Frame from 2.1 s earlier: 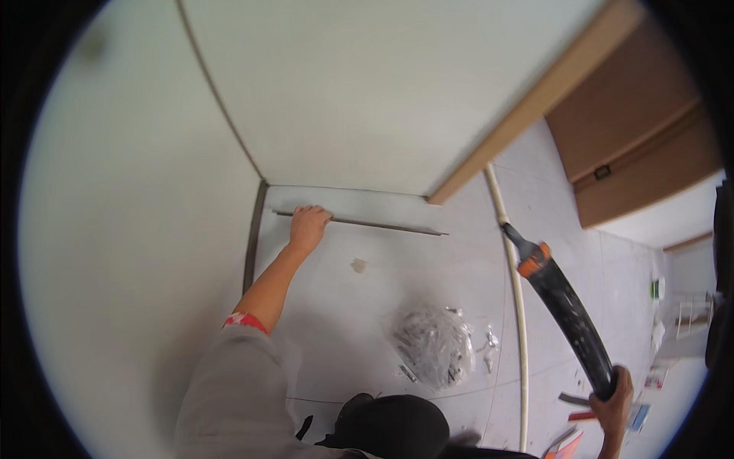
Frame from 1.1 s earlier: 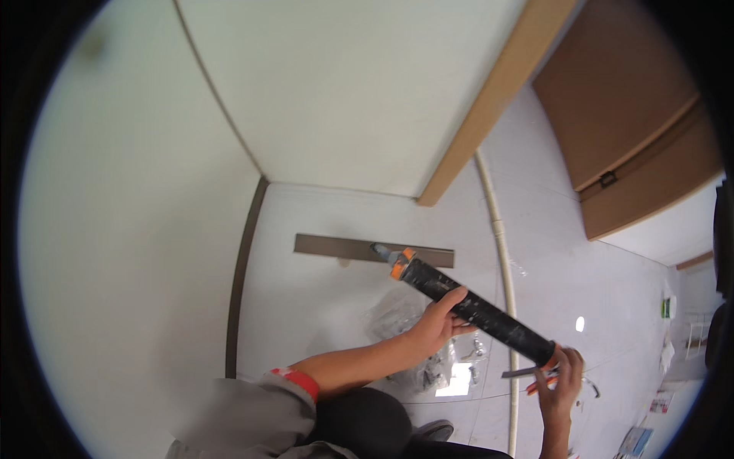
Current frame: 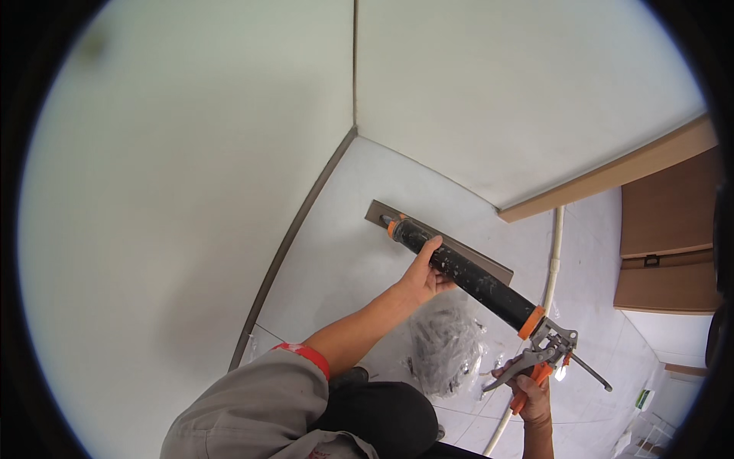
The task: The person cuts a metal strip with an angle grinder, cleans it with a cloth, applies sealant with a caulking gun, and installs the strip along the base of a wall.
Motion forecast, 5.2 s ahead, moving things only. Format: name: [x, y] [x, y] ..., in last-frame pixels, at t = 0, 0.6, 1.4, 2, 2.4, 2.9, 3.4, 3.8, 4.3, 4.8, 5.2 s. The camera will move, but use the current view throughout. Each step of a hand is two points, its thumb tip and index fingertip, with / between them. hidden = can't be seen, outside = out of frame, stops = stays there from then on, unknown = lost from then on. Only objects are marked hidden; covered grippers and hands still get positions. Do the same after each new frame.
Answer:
black and orange caulking gun: [476, 282] [477, 284] [478, 286] [502, 302] [498, 304] [525, 331] [525, 333] [525, 328] [526, 326] [527, 326] [513, 314]
left hand: [439, 237]/[454, 254] [441, 238]/[456, 255] [443, 242]/[461, 259] [481, 264]/[488, 284] [475, 263]/[484, 282] [516, 292]/[517, 312] [520, 295]/[520, 317] [515, 289]/[520, 307] [513, 288]/[520, 307] [515, 288]/[520, 309] [495, 275]/[500, 295]
right hand: [521, 381]/[517, 360] [519, 378]/[516, 366] [515, 389]/[512, 372] [526, 394]/[525, 384] [516, 395]/[516, 390] [521, 414]/[526, 403] [523, 413]/[524, 408] [533, 414]/[525, 402] [555, 425]/[532, 398] [559, 427]/[539, 398] [568, 418]/[536, 388]

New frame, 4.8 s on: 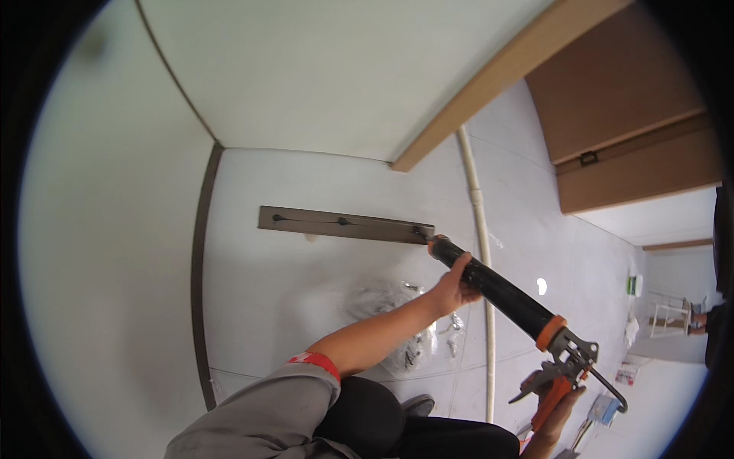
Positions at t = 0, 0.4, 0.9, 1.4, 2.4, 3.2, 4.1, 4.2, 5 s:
black and orange caulking gun: [502, 294] [482, 289] [469, 226] [513, 281] [466, 293] [492, 296] [386, 274] [381, 275] [458, 273]
left hand: [468, 254]/[482, 273] [440, 249]/[454, 269] [395, 224]/[426, 231] [464, 244]/[475, 259] [427, 244]/[442, 254] [448, 257]/[461, 267] [337, 239]/[360, 236] [334, 239]/[359, 236] [466, 263]/[460, 264]
right hand: [588, 390]/[549, 366] [594, 378]/[544, 359] [622, 253]/[563, 283] [626, 360]/[584, 353] [546, 410]/[547, 352] [593, 396]/[556, 371] [533, 374]/[496, 331] [532, 390]/[488, 327] [538, 347]/[517, 348]

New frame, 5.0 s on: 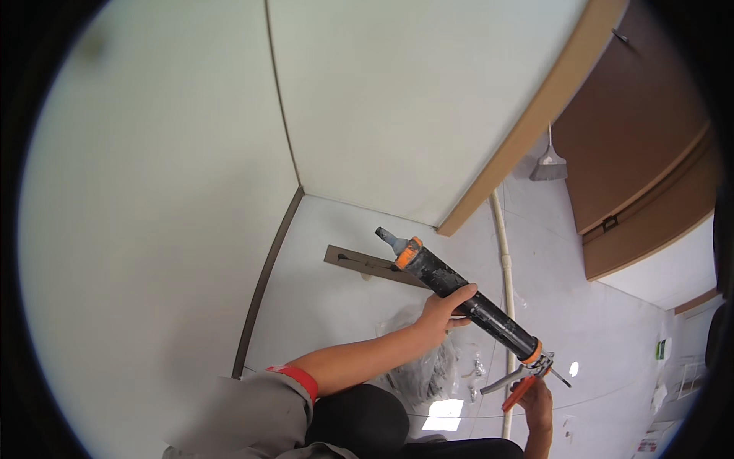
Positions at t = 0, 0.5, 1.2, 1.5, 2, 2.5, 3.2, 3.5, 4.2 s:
brown metal strip: [384, 270] [384, 270] [384, 270] [384, 270] [384, 270] [384, 270] [384, 270] [410, 277] [397, 238]
black and orange caulking gun: [473, 305] [531, 335] [538, 439] outside outside outside hidden hidden hidden
left hand: [472, 288]/[471, 293] [547, 343]/[535, 342] [386, 354]/[376, 355] [394, 367]/[380, 367] [423, 361]/[408, 370] [434, 348]/[424, 348] [336, 268]/[335, 263] [341, 262]/[338, 260] [337, 221]/[333, 223]
right hand: [542, 377]/[524, 379] [522, 373]/[550, 346] [524, 453]/[536, 448] outside outside [545, 455]/[548, 452] [480, 312]/[484, 306] [481, 313]/[482, 310] [474, 288]/[476, 289]

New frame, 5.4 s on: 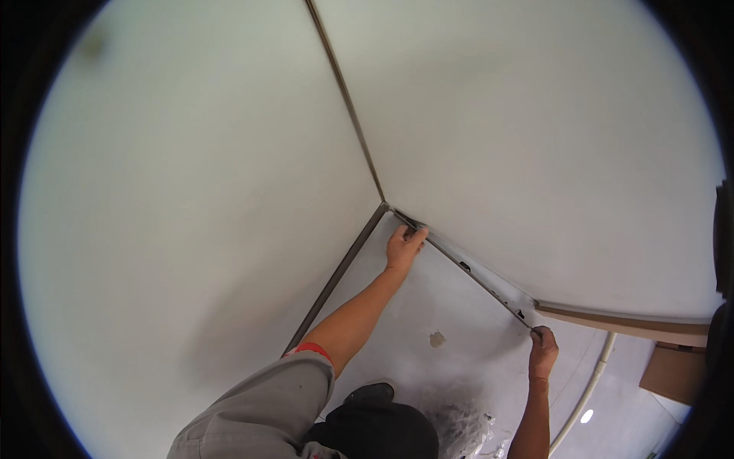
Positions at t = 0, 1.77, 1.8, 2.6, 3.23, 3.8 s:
brown metal strip: [468, 273] [465, 263] stops
left hand: [427, 228]/[418, 236] [425, 224]/[418, 232] [425, 224]/[418, 232] [412, 232]/[405, 229] [440, 248]/[440, 237] [441, 245]/[438, 240]
right hand: [535, 335]/[537, 333] [540, 325]/[541, 323] [540, 325]/[541, 323] [534, 317]/[537, 314] [538, 326]/[540, 323] [540, 323]/[542, 323]

